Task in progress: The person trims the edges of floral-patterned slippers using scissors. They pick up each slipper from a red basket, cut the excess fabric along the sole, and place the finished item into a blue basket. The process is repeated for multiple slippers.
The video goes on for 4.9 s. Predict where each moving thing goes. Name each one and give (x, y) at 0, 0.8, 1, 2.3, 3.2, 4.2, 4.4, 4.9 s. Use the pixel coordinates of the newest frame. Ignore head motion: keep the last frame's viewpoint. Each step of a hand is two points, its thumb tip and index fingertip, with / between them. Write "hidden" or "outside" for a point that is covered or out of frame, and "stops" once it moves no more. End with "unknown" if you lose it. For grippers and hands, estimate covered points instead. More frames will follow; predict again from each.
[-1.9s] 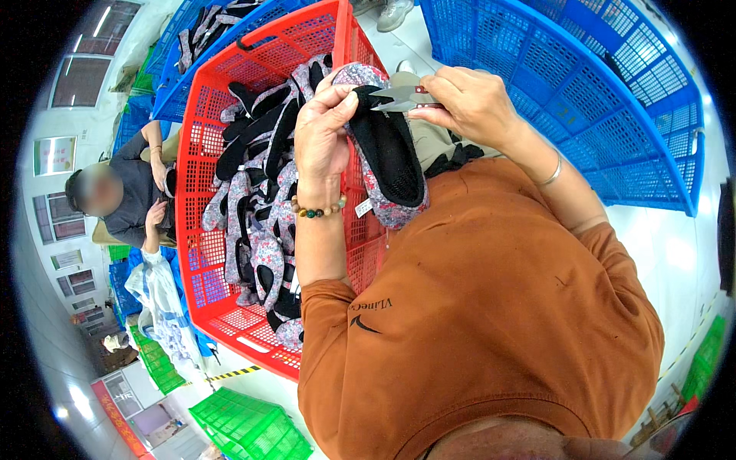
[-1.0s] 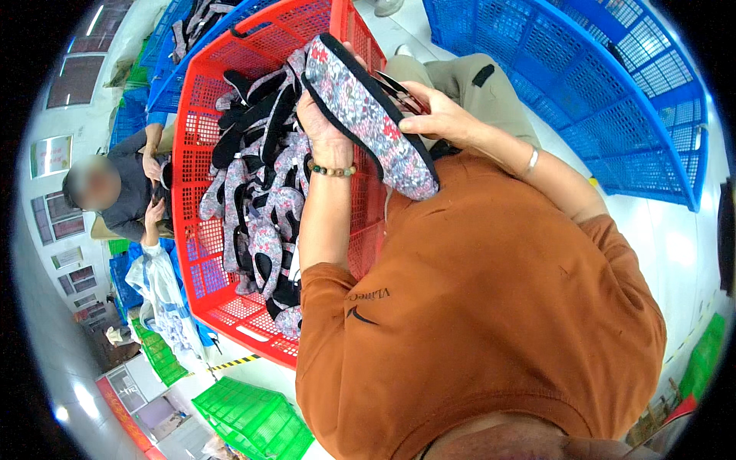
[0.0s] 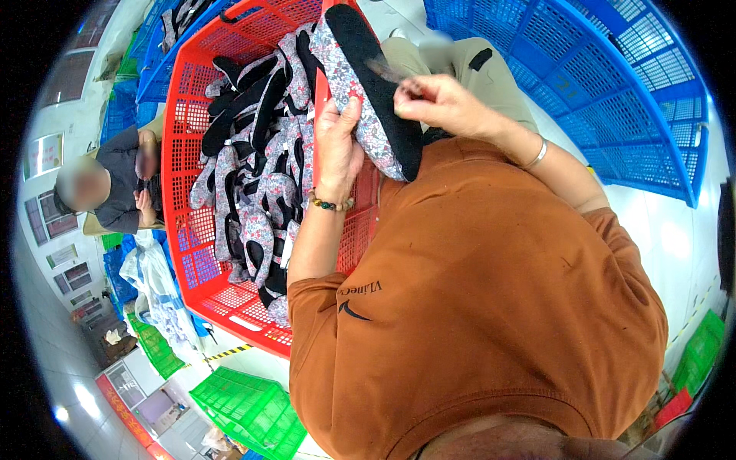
metal thread snips with red handles: (397, 78) (426, 116) (424, 94) (417, 120) (412, 129) (409, 109) (415, 105) (411, 110)
floral slipper with black sole: (367, 94) (366, 81) (371, 78) (368, 87) (366, 86) (356, 79) stops
left hand: (352, 98)/(359, 85) (331, 64)/(342, 58) (336, 61)/(345, 53) (323, 70)/(338, 59) (320, 70)/(337, 62) (326, 71)/(337, 62) stops
right hand: (401, 107)/(404, 103) (435, 133)/(453, 110) (431, 112)/(449, 94) (428, 137)/(437, 113) (424, 144)/(439, 121) (419, 122)/(441, 105) (425, 119)/(445, 101) (422, 123)/(442, 107)

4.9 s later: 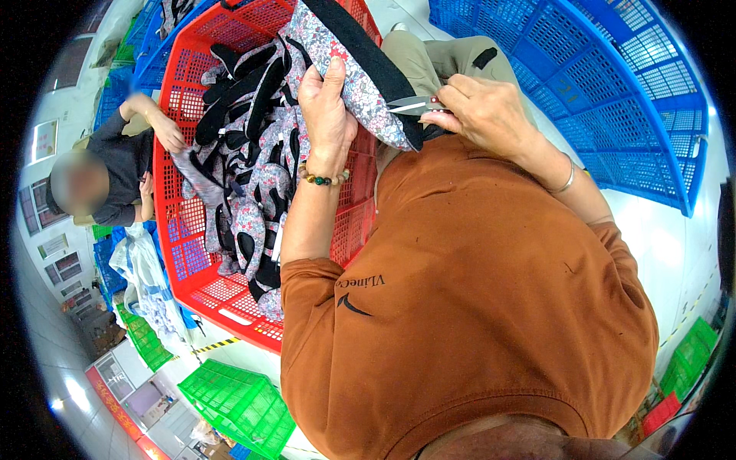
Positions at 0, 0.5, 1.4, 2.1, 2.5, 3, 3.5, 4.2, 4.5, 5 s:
metal thread snips with red handles: (419, 106) (422, 107) (436, 70) (433, 77) (463, 58) (454, 72) (440, 80) (460, 43) (463, 61) (474, 121)
floral slipper with black sole: (357, 71) (351, 69) (362, 86) (366, 79) (300, 17) hidden hidden hidden hidden hidden
floral slipper with black sole: hidden hidden hidden hidden hidden (304, 142) (302, 133) (423, 74) (422, 97) (432, 149)
black fabric strip: hidden hidden hidden hidden hidden hidden hidden (407, 126) (389, 120) (420, 139)
left hand: (334, 60)/(341, 54) (332, 59)/(338, 53) (318, 64)/(346, 51) (327, 66)/(353, 55) outside (263, 117)/(268, 119) (305, 148)/(298, 150) (386, 59)/(406, 60) (393, 73)/(404, 85) (421, 120)/(436, 112)
right hand: (429, 119)/(450, 104) (431, 124)/(451, 107) (435, 93)/(456, 83) (437, 98)/(454, 85) (462, 70)/(473, 66) (457, 81)/(463, 75) (441, 91)/(448, 85) (444, 82)/(450, 65) (455, 92)/(461, 94) (482, 137)/(499, 116)

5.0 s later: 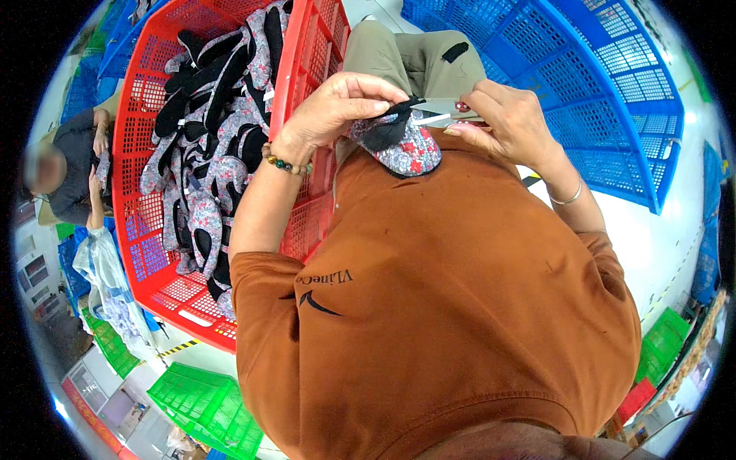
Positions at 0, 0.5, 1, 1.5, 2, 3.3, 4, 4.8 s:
metal thread snips with red handles: (444, 113) (433, 107) (440, 108) (439, 106) (438, 107) (432, 82) (449, 73) (447, 68)
floral slipper with black sole: (398, 140) (400, 140) (403, 140) (403, 137) (402, 139) (409, 133) (417, 145) (419, 145)
black fabric strip: (385, 130) (390, 127) (387, 98) (380, 104) (390, 78) hidden (405, 87) (405, 87)
left hand: (387, 110)/(404, 102) (392, 121)/(408, 95) (403, 111)/(405, 99) (405, 119)/(406, 96) (409, 84)/(413, 78) (396, 88)/(402, 83) (397, 135)/(405, 120) (406, 134)/(413, 119)
right hand: (452, 130)/(470, 109) (439, 121)/(463, 103) (447, 125)/(473, 106) (445, 123)/(472, 103) (445, 122)/(465, 101) (423, 90)/(426, 84) (446, 96)/(452, 91) (457, 85)/(479, 79)

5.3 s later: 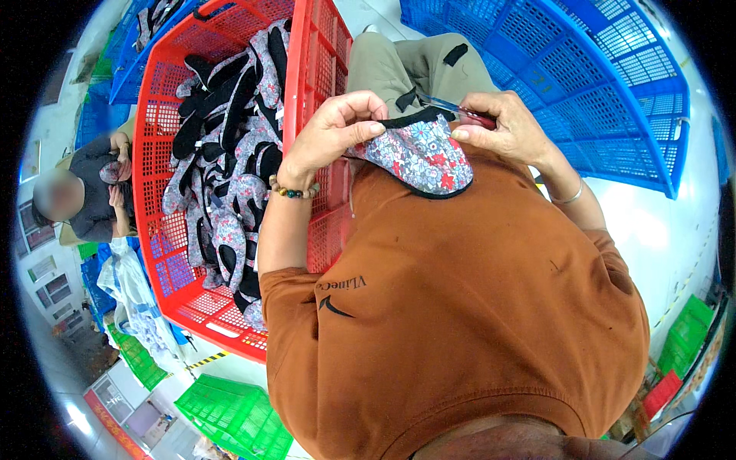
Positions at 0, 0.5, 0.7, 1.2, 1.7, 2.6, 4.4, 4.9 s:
metal thread snips with red handles: (458, 110) (450, 96) (452, 96) (454, 103) (460, 108) (451, 80) (431, 41) (427, 28)
floral slipper with black sole: (419, 154) (407, 131) (418, 135) (424, 142) (419, 146) (408, 96) (375, 103) (337, 92)
left hand: (384, 129)/(384, 125) (397, 111)/(396, 102) (396, 108)/(397, 101) (408, 115)/(409, 106) (374, 91)/(389, 103) (404, 156)/(421, 117) (367, 108)/(378, 76) (294, 110)/(328, 73)
right hand: (453, 136)/(480, 127) (443, 121)/(469, 107) (447, 118)/(470, 108) (451, 122)/(475, 111) (459, 127)/(478, 118) (448, 122)/(425, 98) (417, 56)/(433, 50) (414, 43)/(408, 36)

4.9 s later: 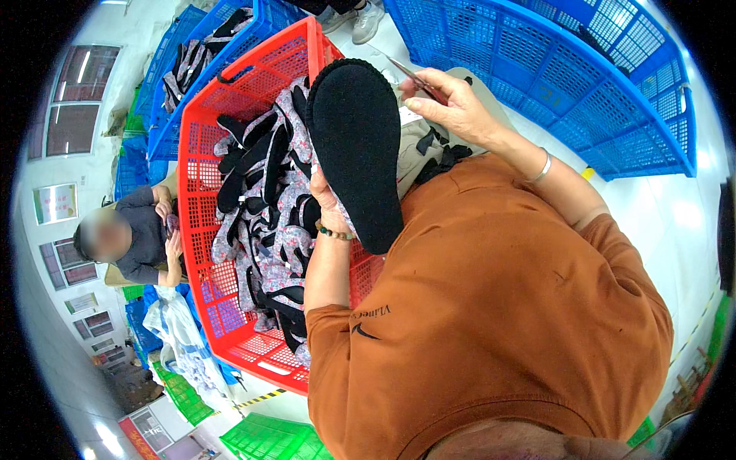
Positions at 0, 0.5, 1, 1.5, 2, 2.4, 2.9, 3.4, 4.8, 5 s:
metal thread snips with red handles: (419, 82) (415, 97) (405, 121) (407, 123) (407, 88) (461, 51) (419, 59) (407, 132) (425, 118) (418, 116)
floral slipper with black sole: (357, 152) (361, 154) (361, 173) (368, 171) (370, 170) (365, 163) (366, 160) (403, 160) (373, 113) (393, 110)
left hand: (323, 172)/(347, 135) (345, 160)/(353, 128) (331, 160)/(358, 136) (342, 156)/(367, 133) (345, 155)/(371, 135) (343, 141)/(364, 131) (344, 141)/(364, 129) (354, 143)/(366, 135) (396, 153)/(393, 147) (394, 152)/(387, 149)
right hand: (410, 100)/(405, 93) (406, 115)/(410, 110) (410, 137)/(420, 118) (413, 141)/(423, 116) (417, 108)/(422, 108) (440, 70)/(441, 67) (411, 89)/(411, 87) (403, 151)/(401, 125) (414, 129)/(416, 119) (413, 133)/(415, 124)

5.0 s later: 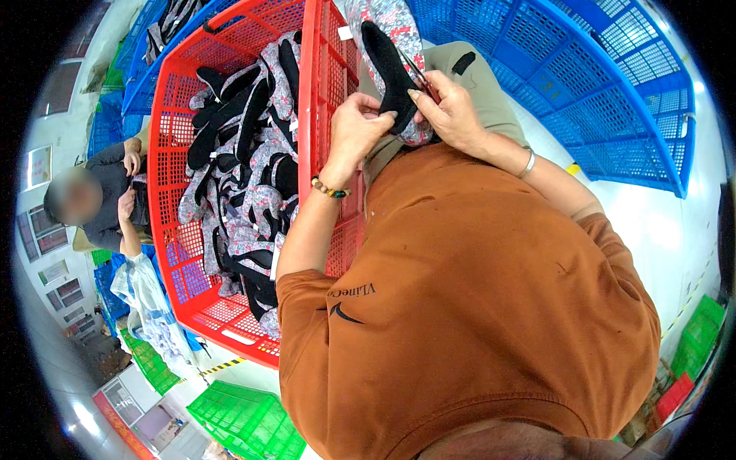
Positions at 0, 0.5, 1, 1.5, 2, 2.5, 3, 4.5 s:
metal thread snips with red handles: (421, 78) (445, 68) (448, 68) (417, 119) (407, 115) (425, 110) (422, 112) (433, 133)
floral slipper with black sole: (393, 69) (407, 67) (405, 73) (355, 79) (345, 119) (388, 170) stops
left hand: (387, 113)/(379, 109) (370, 104)/(369, 101) (373, 110)/(374, 103) (389, 117)/(351, 71) (342, 110)/(343, 105) (395, 147)/(397, 126) (400, 143)/(409, 137) (401, 137)/(411, 136)
right hand: (413, 95)/(416, 87) (429, 86)/(435, 86) (430, 93)/(435, 88) (422, 131)/(416, 118) (413, 130)/(404, 107) (424, 124)/(426, 113) (444, 141)/(434, 130) (448, 141)/(464, 120)

